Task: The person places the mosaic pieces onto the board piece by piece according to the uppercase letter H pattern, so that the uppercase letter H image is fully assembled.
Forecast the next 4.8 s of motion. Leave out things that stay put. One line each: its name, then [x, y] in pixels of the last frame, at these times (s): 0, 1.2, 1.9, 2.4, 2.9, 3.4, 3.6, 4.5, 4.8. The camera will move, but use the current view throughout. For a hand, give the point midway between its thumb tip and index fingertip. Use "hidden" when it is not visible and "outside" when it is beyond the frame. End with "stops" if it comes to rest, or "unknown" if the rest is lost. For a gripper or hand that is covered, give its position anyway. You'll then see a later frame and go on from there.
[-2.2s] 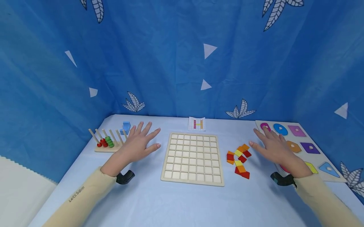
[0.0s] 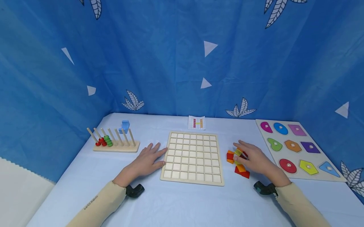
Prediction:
red square mosaic tile: [230, 156] [230, 156] [231, 156] [232, 155] [232, 155] [228, 152] [223, 149] [193, 141] [188, 141]
right hand: [234, 153] [231, 158] [232, 158] [232, 157] [232, 158] [228, 154] [223, 151] [193, 142] [187, 142]

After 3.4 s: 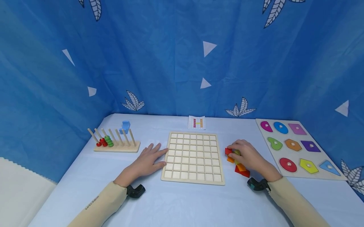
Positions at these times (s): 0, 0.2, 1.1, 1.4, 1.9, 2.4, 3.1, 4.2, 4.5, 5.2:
red square mosaic tile: [228, 151] [223, 148] [193, 140] [188, 141] stops
right hand: [228, 154] [223, 151] [193, 142] [187, 142] [185, 143] [185, 142] [185, 142] [185, 142] [186, 143] [193, 139]

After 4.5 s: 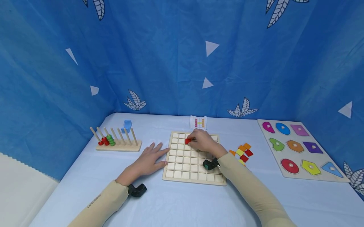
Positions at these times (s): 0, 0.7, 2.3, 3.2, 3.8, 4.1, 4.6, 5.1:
right hand: [187, 142] [195, 139] [251, 154] [251, 156] stops

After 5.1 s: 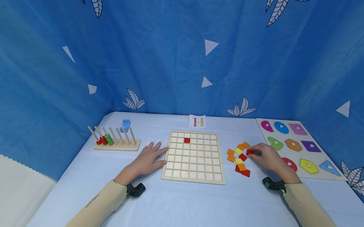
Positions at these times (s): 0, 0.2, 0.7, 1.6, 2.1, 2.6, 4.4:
red square mosaic tile: [250, 152] [250, 152] [250, 152] [230, 146] [212, 144] [196, 144] [186, 145]
right hand: [250, 156] [250, 156] [249, 155] [229, 148] [210, 147] [194, 147] [184, 148]

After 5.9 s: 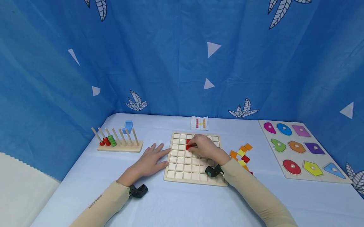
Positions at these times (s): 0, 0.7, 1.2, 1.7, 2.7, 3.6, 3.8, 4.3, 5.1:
right hand: [188, 149] [188, 149] [189, 149] [206, 145] [243, 156] [246, 161] stops

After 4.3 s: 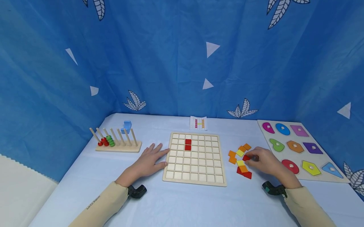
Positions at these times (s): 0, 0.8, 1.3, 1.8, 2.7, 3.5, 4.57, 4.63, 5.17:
red square mosaic tile: [246, 158] [247, 158] [247, 158] [247, 158] [247, 157] [241, 152] [193, 148] [192, 148] [188, 151]
right hand: [246, 162] [247, 161] [247, 161] [247, 161] [247, 161] [239, 155] [192, 151] [191, 151] [186, 154]

